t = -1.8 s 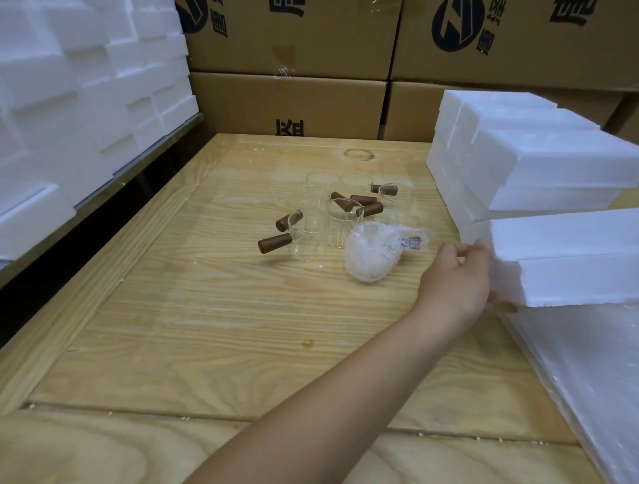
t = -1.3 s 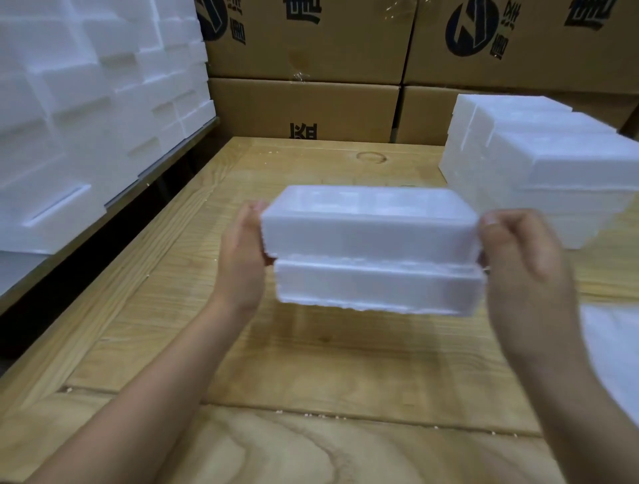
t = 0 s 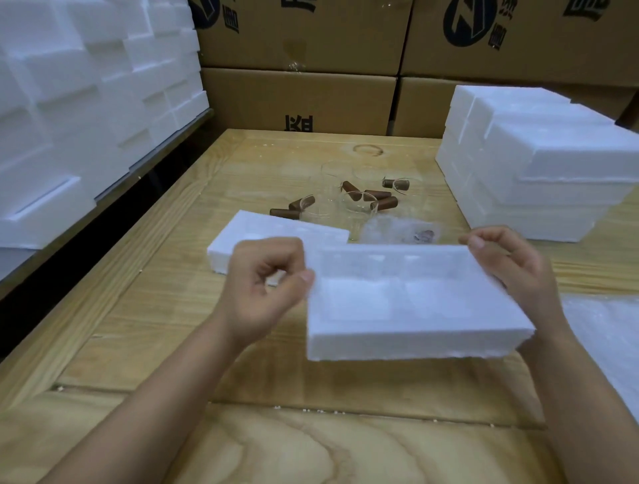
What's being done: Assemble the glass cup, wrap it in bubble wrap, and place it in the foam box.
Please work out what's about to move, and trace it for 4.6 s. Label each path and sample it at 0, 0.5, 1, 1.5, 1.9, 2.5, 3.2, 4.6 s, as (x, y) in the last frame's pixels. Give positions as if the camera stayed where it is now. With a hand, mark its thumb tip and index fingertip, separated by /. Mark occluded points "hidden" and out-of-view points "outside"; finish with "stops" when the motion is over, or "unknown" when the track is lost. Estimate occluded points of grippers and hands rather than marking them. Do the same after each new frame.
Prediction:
bubble-wrapped glass cup: (392, 233) (392, 233) (393, 241) (396, 218) (402, 209) (398, 207) (388, 210) (375, 265)
white foam box base: (409, 301) (406, 324) (406, 317) stops
left hand: (311, 270)/(288, 288) (332, 290)/(299, 304) (384, 234)/(375, 215) (380, 197)/(379, 181) (387, 225)/(381, 192) (366, 211)/(369, 176) (358, 215)/(363, 190) (345, 261)/(353, 239)
right hand: (465, 241)/(469, 248) (438, 283)/(448, 291) (423, 233)/(421, 231) (439, 211)/(431, 213) (443, 190)/(443, 220) (441, 191)/(433, 211) (431, 222)/(431, 208) (418, 273)/(422, 264)

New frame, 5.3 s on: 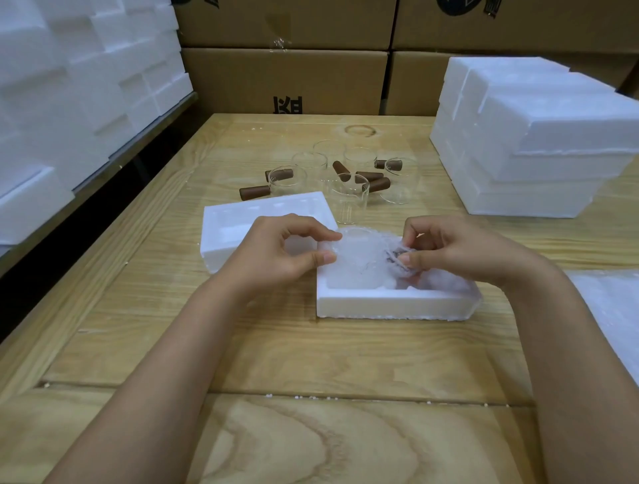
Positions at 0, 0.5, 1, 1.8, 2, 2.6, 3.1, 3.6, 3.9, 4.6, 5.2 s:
white foam box base: (395, 288) (395, 288) (395, 288) (395, 288) (395, 288) (400, 312) (387, 278) (384, 262) (332, 192) (241, 134) (247, 147)
white foam box lid: (265, 225) (268, 231) (256, 188) (406, 240) (402, 244) (401, 255) (393, 228) (393, 218) (342, 135) (239, 105) (243, 118)
left hand: (334, 254)/(341, 236) (187, 197)/(175, 211) (164, 165)/(180, 202) (325, 248)/(319, 224) (323, 250)/(319, 229) (345, 310)/(332, 233) (325, 254)/(320, 189) (320, 233)/(318, 181) (269, 181)/(273, 136) (209, 129)/(197, 104) (218, 129)/(176, 104)
right hand: (397, 261)/(411, 259) (363, 173)/(374, 207) (340, 140)/(331, 164) (484, 232)/(473, 219) (474, 239)/(466, 224) (460, 308)/(466, 247) (442, 268)/(456, 213) (450, 248)/(457, 204) (397, 188)/(430, 122) (267, 141)/(277, 97) (277, 145)/(281, 98)

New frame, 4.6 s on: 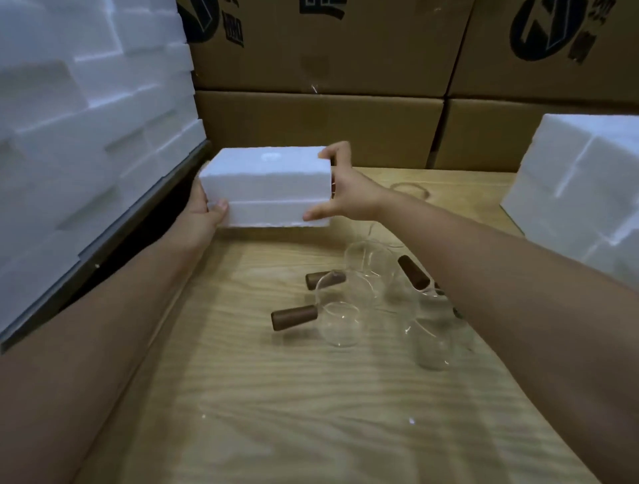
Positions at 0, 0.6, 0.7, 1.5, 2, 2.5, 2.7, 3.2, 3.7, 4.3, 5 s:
white foam box base: (270, 213) (276, 229) stops
white foam box lid: (268, 173) (273, 189) (276, 194) stops
glass cup with wooden handle: (433, 329) (433, 329) (433, 329) (433, 329) (429, 342) (457, 361) (467, 370) (474, 376) (476, 386) (474, 381) (474, 379)
left hand: (225, 199)/(212, 166) (238, 200)/(184, 168) (230, 174)/(181, 142) (444, 343)/(403, 310) (467, 356)/(380, 285) (497, 387)/(440, 325) (516, 419)/(452, 317) (508, 411)/(477, 345) (488, 409)/(487, 347) (499, 400)/(475, 339) (503, 402)/(475, 339)
right hand: (303, 217)/(318, 160) (315, 223)/(322, 161) (325, 191)/(341, 138) (509, 342)/(507, 321) (489, 348)/(461, 317) (561, 337)/(542, 335) (543, 331)/(535, 370) (548, 339)/(550, 355) (498, 337)/(558, 328) (439, 413)/(498, 344) (505, 344)/(503, 365)

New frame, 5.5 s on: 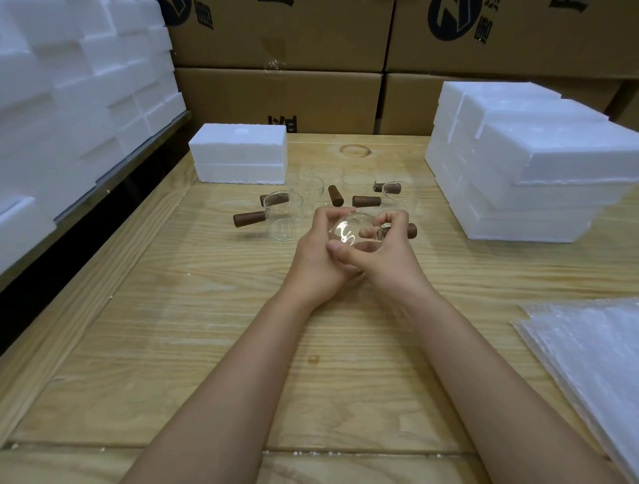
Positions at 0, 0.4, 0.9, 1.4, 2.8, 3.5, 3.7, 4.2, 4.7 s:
left hand: (369, 259)/(352, 213) (374, 254)/(349, 209) (372, 259)/(345, 214) (382, 262)/(324, 170) (363, 255)/(345, 210) (376, 258)/(352, 208) (376, 261)/(355, 216) (366, 250)/(346, 209) (380, 256)/(350, 204)
right hand: (329, 244)/(373, 223) (351, 254)/(370, 222) (384, 229)/(389, 212) (395, 206)/(386, 217) (324, 245)/(354, 208) (367, 206)/(369, 226) (355, 208)/(372, 221) (321, 235)/(361, 217) (384, 205)/(369, 218)

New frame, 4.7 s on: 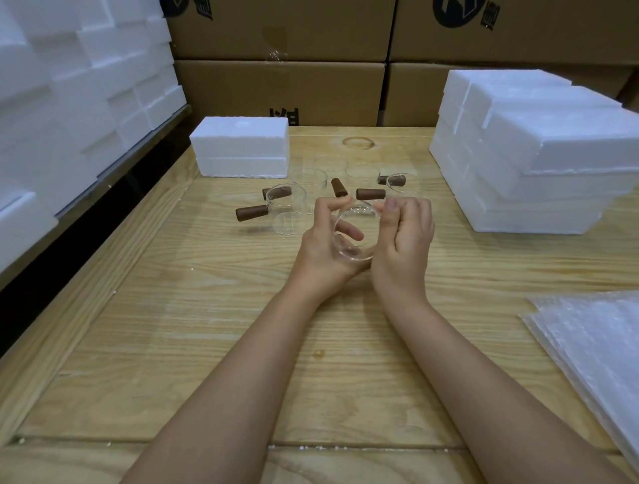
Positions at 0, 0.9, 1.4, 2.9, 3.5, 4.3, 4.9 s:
glass cup with wooden handle: (357, 231) (353, 224) (358, 217) (358, 200) (362, 195) (370, 194) (368, 195)
left hand: (386, 250)/(354, 196) (381, 240)/(342, 192) (368, 210)/(358, 203) (353, 205)/(352, 192) (364, 210)/(356, 186) (368, 218)/(339, 190) (355, 216)/(349, 199)
right hand: (389, 197)/(374, 210) (412, 188)/(408, 191) (413, 191)/(414, 189) (350, 210)/(387, 199) (379, 201)/(369, 204) (383, 194)/(391, 192) (386, 190)/(398, 184)

